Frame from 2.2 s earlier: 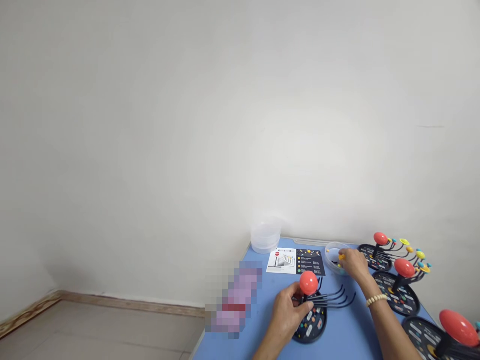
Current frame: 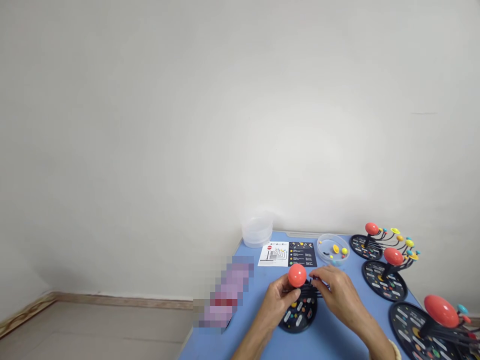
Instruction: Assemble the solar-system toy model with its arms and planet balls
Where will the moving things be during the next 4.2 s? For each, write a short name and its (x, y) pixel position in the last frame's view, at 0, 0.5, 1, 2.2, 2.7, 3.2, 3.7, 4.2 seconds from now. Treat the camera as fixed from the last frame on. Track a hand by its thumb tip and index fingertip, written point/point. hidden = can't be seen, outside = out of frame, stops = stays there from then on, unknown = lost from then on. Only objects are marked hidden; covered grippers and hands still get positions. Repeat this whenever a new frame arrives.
left hand: (305, 292)/(305, 281) (305, 289)/(305, 284) (306, 288)/(306, 284) (306, 285)/(307, 285) (306, 287)/(305, 286) (305, 288)/(303, 288) stops
right hand: (315, 280)/(307, 282) (319, 286)/(309, 281) (317, 295)/(308, 285) (314, 299)/(302, 290) (322, 281)/(313, 272) (322, 241)/(326, 242) stops

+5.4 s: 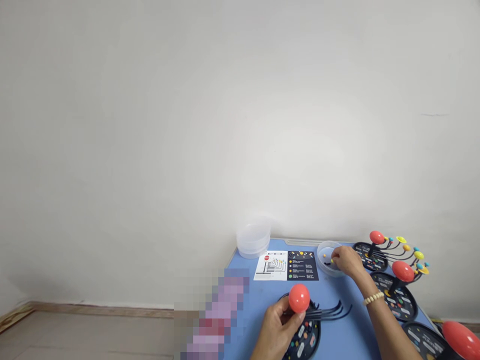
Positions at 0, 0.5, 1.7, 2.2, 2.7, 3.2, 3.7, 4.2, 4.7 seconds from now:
long curved black arm: hidden hidden hidden hidden hidden hidden hidden (341, 261) (357, 309)
left hand: (308, 308)/(305, 313) (307, 309)/(306, 313) (311, 314)/(305, 310) (309, 312)/(304, 315) (309, 312)/(304, 314) (310, 316)/(306, 313) (310, 314)/(305, 314) (308, 318)/(306, 312) (307, 314)/(304, 309)
right hand: (331, 257)/(334, 258) (332, 268)/(329, 268) (336, 261)/(333, 266) (322, 259)/(327, 260) (326, 260)/(326, 262) (324, 261)/(326, 258) (324, 258)/(327, 256) (342, 260)/(337, 255) (366, 323)/(355, 318)

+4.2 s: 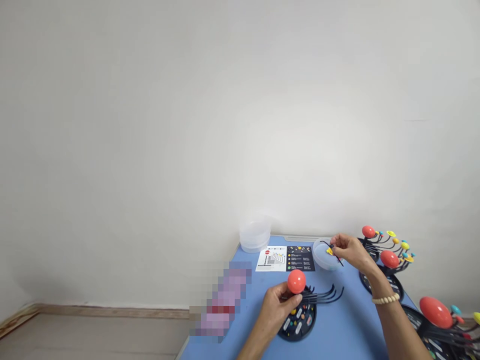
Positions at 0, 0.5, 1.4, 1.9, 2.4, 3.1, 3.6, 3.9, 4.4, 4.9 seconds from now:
red sun ball: (296, 281) (294, 278) (293, 279) (294, 279) (294, 279) (293, 284) (293, 282) (291, 285) (291, 286) (301, 239)
long curved black arm: (334, 252) (348, 294) (347, 311) stops
left hand: (304, 298)/(302, 295) (303, 294)/(301, 292) (301, 292)/(299, 289) (298, 289)/(297, 285) (299, 291)/(298, 287) (289, 297)/(294, 298) (289, 294)/(289, 302) (287, 296)/(288, 301) (288, 296)/(290, 301) (294, 293)/(296, 295)
right hand: (335, 251)/(330, 246) (356, 305)/(346, 301) (336, 341)/(325, 334) (307, 348)/(297, 351) (306, 289)/(304, 265) (292, 293)/(281, 274) (290, 288)/(283, 267) (290, 288)/(281, 271) (290, 290)/(281, 273) (291, 245)/(290, 232)

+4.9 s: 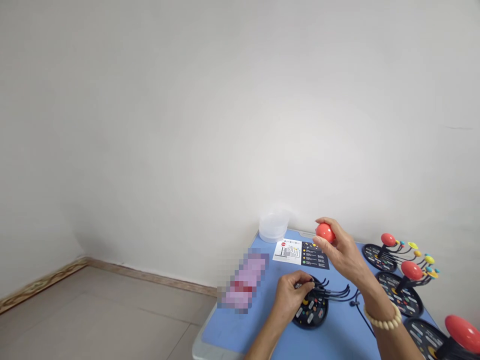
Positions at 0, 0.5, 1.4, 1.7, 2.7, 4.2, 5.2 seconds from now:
red sun ball: (325, 234) (313, 250) (317, 256) (319, 261) (335, 247) stops
short curved black arm: hidden hidden hidden hidden (321, 283) (316, 263) (314, 267)
right hand: (316, 238)/(315, 225) (307, 253)/(309, 249) (322, 256)/(314, 256) (333, 256)/(326, 255) (335, 243)/(332, 235) (317, 264)/(316, 266) (313, 258)/(313, 259)

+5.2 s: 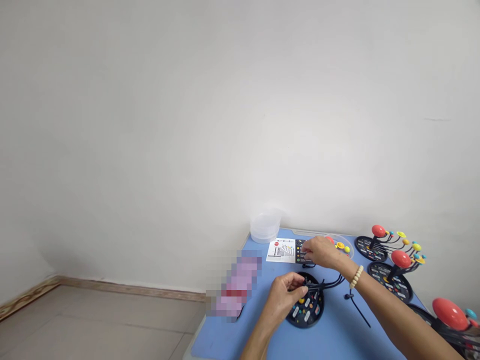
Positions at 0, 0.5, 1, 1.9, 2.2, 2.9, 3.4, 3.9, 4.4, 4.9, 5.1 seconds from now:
short curved black arm: hidden (308, 282) (308, 283) (306, 268) (306, 269) stops
medium curved black arm: hidden hidden hidden hidden hidden hidden hidden hidden (306, 289) (305, 290) (310, 268)
left hand: (308, 291)/(307, 285) (313, 293)/(311, 287) (306, 296)/(311, 289) (309, 297)/(308, 291) (309, 298)/(308, 291) (311, 299)/(309, 291) (311, 298)/(310, 291) (309, 298)/(309, 291) (305, 298)/(307, 300) stops
right hand: (306, 257)/(306, 258) (310, 286)/(302, 290) (312, 287)/(302, 289) (304, 270)/(305, 270) (304, 271)/(305, 271) (317, 274)/(310, 276) (318, 279)/(310, 286) (312, 269)/(312, 279) (311, 299)/(305, 297) (314, 298)/(309, 295) (313, 268)/(313, 273)

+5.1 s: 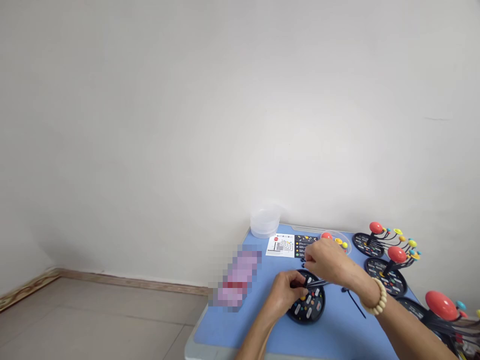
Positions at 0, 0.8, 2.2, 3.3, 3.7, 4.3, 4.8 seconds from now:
round black model base with post and arms: (306, 301) (307, 312) (304, 308) stops
medium curved black arm: (309, 261) (305, 271) (314, 275) (312, 270) stops
left hand: (305, 293)/(306, 290) (307, 305)/(307, 300) (307, 272)/(311, 272) (305, 265)/(309, 272) (304, 272)/(308, 271) (304, 269)/(309, 267) (305, 294)/(313, 286)
right hand: (312, 261)/(312, 266) (302, 273)/(304, 267) (328, 268)/(326, 272) (331, 272)/(329, 278) (332, 273)/(330, 281) (335, 277)/(332, 285) (353, 271)/(348, 272)

